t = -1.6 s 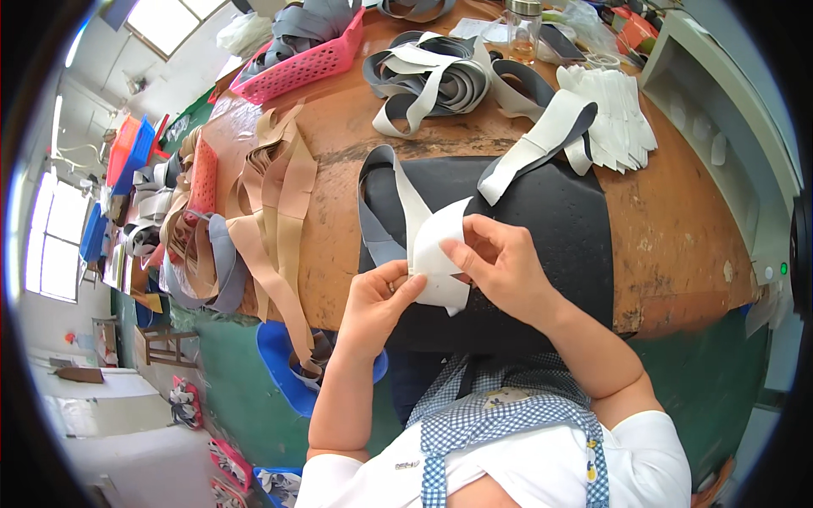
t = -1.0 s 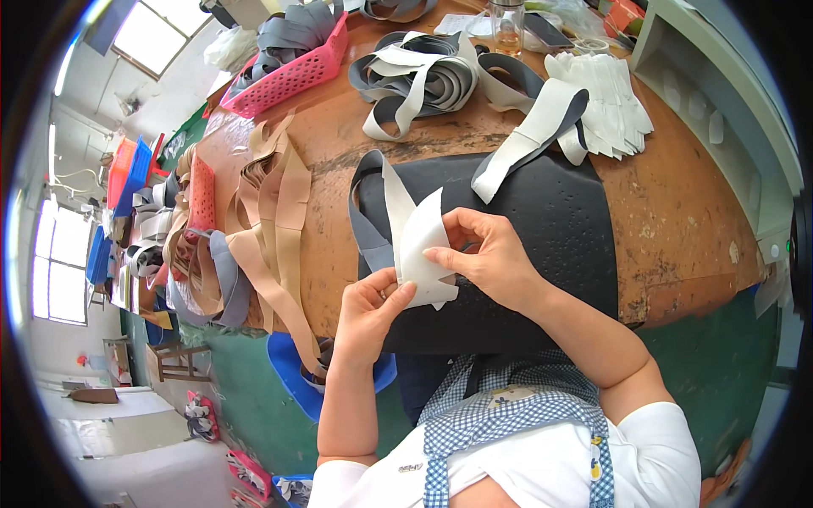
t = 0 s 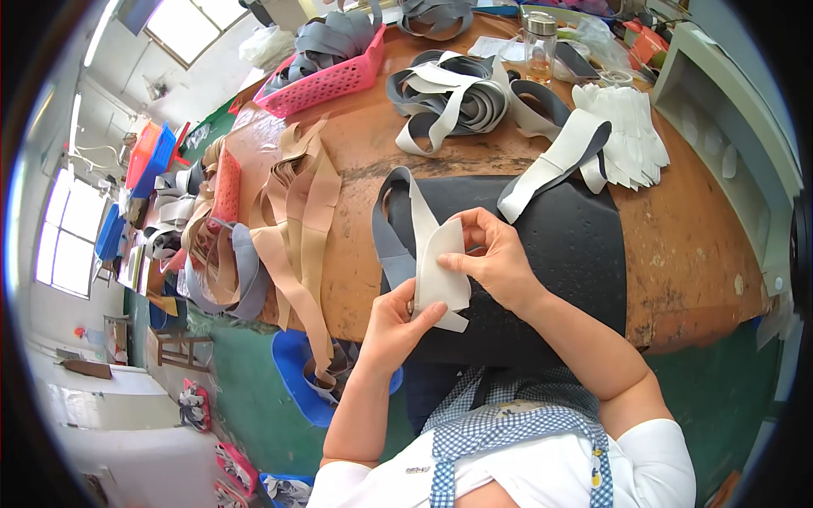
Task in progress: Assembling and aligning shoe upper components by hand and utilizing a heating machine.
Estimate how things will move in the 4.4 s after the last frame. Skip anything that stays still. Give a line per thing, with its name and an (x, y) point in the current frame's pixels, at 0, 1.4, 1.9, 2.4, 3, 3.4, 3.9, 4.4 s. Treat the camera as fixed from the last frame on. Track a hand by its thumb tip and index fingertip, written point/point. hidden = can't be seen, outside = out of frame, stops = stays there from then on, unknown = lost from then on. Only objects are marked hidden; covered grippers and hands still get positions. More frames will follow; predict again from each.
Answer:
grey and white looped shoe upper: (413, 226) (476, 203) (471, 221) (461, 240) (477, 238) (478, 240) (486, 242) (459, 245)
white reinforcement patch: (445, 267) (454, 245) (469, 297) (481, 307) (470, 294) (475, 299) (491, 305) (485, 309)
left hand: (446, 305)/(442, 284) (448, 273)/(418, 266) (437, 296)/(436, 289) (459, 274)/(447, 259) (481, 288)/(454, 237) (485, 292)/(461, 245) (503, 309)/(478, 256) (465, 280)/(466, 270)
right hand: (440, 259)/(446, 229) (464, 273)/(459, 243) (486, 263)/(473, 265) (491, 270)/(468, 285) (480, 331)/(473, 313) (489, 318)/(476, 312) (500, 332)/(487, 317) (501, 331)/(491, 317)

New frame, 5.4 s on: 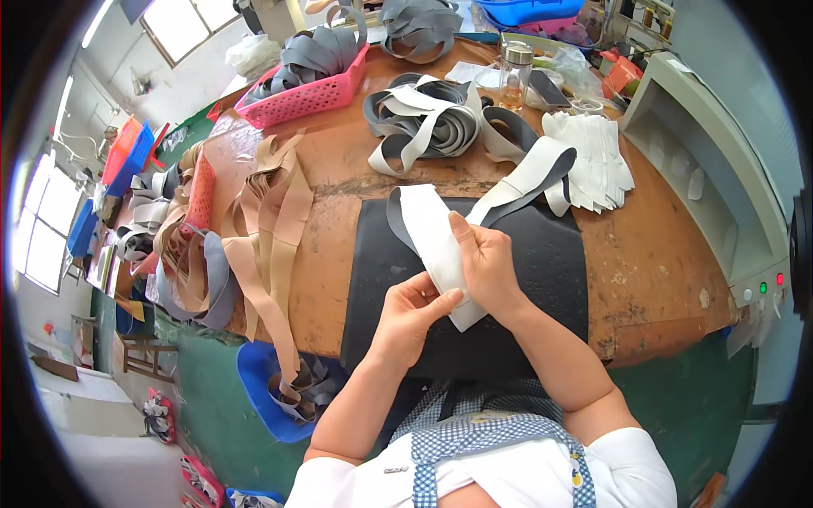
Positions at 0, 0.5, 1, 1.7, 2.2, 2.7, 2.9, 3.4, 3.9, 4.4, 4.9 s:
grey and white looped shoe upper: (426, 229) (425, 221) (459, 396) (384, 300) (344, 262) (403, 242) (429, 270) (424, 280) stops
white reinforcement patch: (451, 282) (440, 273) (406, 377) hidden hidden hidden hidden hidden hidden hidden hidden
beige lining strip: (257, 295) (257, 295) (257, 295) (257, 295) (257, 295) (257, 295) (257, 295) (319, 229) (339, 216) (612, 172) (683, 201)
bunch of beige strips: (277, 203) (277, 203) (277, 203) (277, 203) (277, 203) (277, 203) (277, 203) (255, 229) (286, 234) (290, 242) (318, 234)
left hand: (458, 293)/(459, 275) (445, 297)/(441, 282) (362, 403)/(385, 364) (321, 283)/(328, 253) (294, 271)/(272, 240) (447, 331)/(472, 291) (353, 237)/(332, 209) (333, 260)/(332, 243) (321, 238)/(307, 219) (280, 233)/(279, 200) (461, 252)/(448, 268)
right hand: (452, 217)/(454, 254) (456, 206)/(441, 249) (513, 211)/(482, 194) (482, 310)/(473, 306) (418, 196)/(404, 202) (397, 146)/(396, 157) (421, 161)/(435, 146) (357, 226)/(345, 250) (384, 213)/(381, 215) (717, 176)/(693, 152) (696, 182)/(674, 168)

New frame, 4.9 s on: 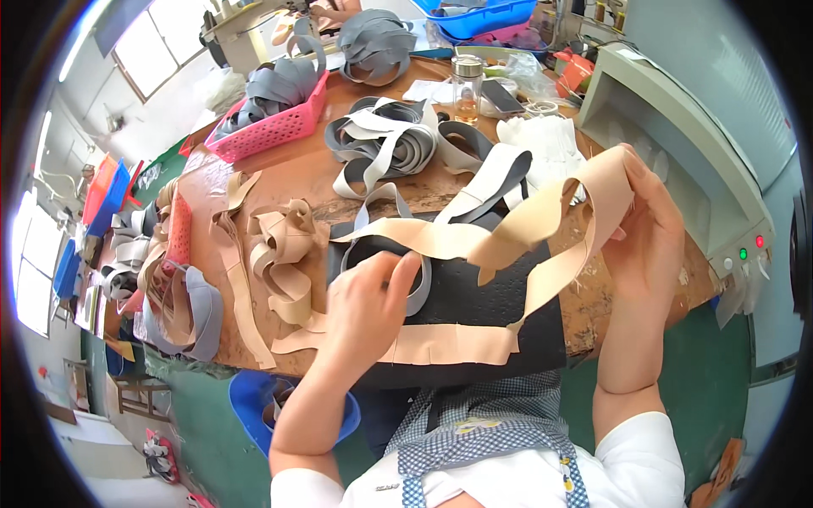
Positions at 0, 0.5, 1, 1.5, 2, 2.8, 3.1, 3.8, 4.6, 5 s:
grey and white looped shoe upper: (413, 286) (413, 286) (413, 286) (413, 286) (413, 286) (382, 248) (421, 275) (429, 304) (430, 313) (418, 318)
beige lining strip: (600, 178) (609, 198) (599, 194) (620, 207) (562, 213) (466, 327) (405, 342) (396, 313) (399, 299) (390, 298)
bunch of beige strips: (285, 260) (288, 254) (267, 258) (296, 267) (272, 265) stops
left hand: (415, 263)/(408, 280) (453, 258)/(444, 261) (209, 207)/(212, 193) (482, 311)/(471, 303) (212, 225)/(200, 194) (369, 288)/(363, 266) (388, 324)/(387, 304) (402, 352)/(397, 324) (388, 339)/(384, 323) (388, 343)/(380, 319)
right hand: (633, 159)/(610, 150) (634, 184)/(615, 184) (636, 183)/(624, 183) (656, 194)/(647, 194) (590, 202)/(583, 210) (479, 343)/(462, 325) (413, 294)/(403, 279) (438, 317)/(422, 311) (419, 315)/(393, 306) (415, 336)/(399, 317)

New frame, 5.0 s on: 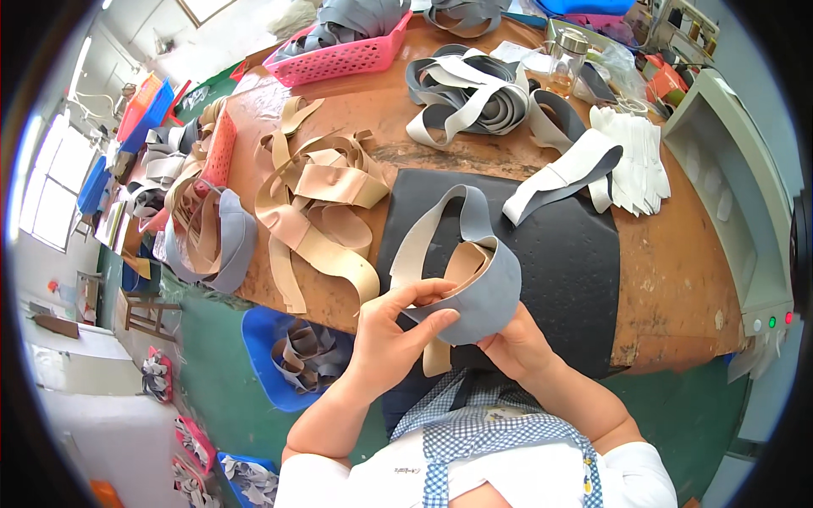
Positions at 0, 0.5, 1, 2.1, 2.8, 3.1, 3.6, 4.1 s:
grey and white looped shoe upper: (486, 295) (485, 292) (486, 292) (484, 282) (477, 274) (471, 287) (479, 282) (491, 277)
left hand: (454, 317)/(449, 288) (453, 317)/(452, 291) (452, 319)/(449, 294) (444, 323)/(444, 313) (458, 326)/(450, 316) (456, 333)/(451, 330) (456, 329)/(446, 321) (455, 323)/(447, 318)
right hand: (483, 315)/(467, 289) (486, 312)/(473, 291) (481, 312)/(469, 290) (486, 285)/(485, 266) (460, 297)/(467, 283) (481, 281)/(481, 269) (480, 280)/(481, 268) (471, 297)/(474, 277)

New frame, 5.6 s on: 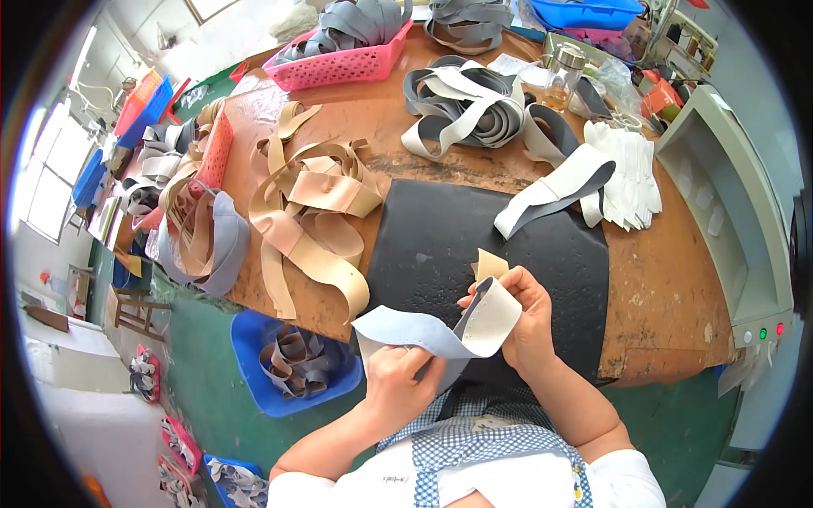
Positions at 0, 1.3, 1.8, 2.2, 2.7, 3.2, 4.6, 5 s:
grey and white looped shoe upper: (438, 333) (483, 282) (482, 259) (484, 255) (470, 266) (469, 268) (458, 274) (459, 275)
beige lining strip: (488, 267) (445, 279) (448, 255) (455, 249) (453, 249) (453, 249) (441, 267) (453, 258)
left hand: (442, 358)/(432, 361) (427, 254)/(437, 273) (441, 309)/(436, 296) (432, 305)/(430, 302) (438, 313)/(435, 303) (447, 298)/(445, 289) (442, 304)/(438, 299) (441, 303)/(438, 296)
right hand: (491, 292)/(496, 292) (478, 323)/(462, 292) (462, 286)/(462, 264) (459, 282)/(466, 257) (465, 267)/(462, 255) (458, 277)/(458, 263) stops

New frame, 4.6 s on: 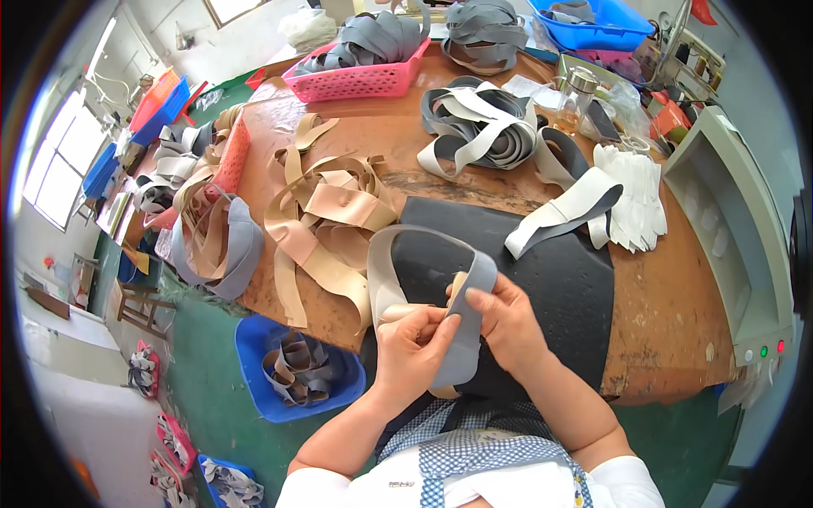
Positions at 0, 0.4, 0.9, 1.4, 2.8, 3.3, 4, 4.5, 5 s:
grey and white looped shoe upper: (470, 292) (471, 293) (472, 292) (463, 291) (419, 273) (451, 307) (409, 320) (401, 319) (413, 303)
beige lining strip: (455, 284) (466, 277) (462, 282) (416, 396) (517, 256) (509, 268) (468, 277) (461, 283) (473, 283)
left hand: (454, 320)/(450, 315) (453, 319)/(450, 313) (449, 323)/(446, 317) (452, 322)/(450, 318) (472, 335)/(490, 312) (431, 322)/(447, 305) (414, 339)/(420, 319) (427, 347)/(441, 329) (421, 326)/(431, 322)
right hand: (470, 293)/(463, 278) (474, 295)/(469, 280) (464, 311)/(462, 295) (471, 300)/(479, 297) (471, 342)/(473, 294) (486, 345)/(488, 336) (452, 371)/(464, 351) (443, 383)/(455, 354) (451, 373)/(464, 358)

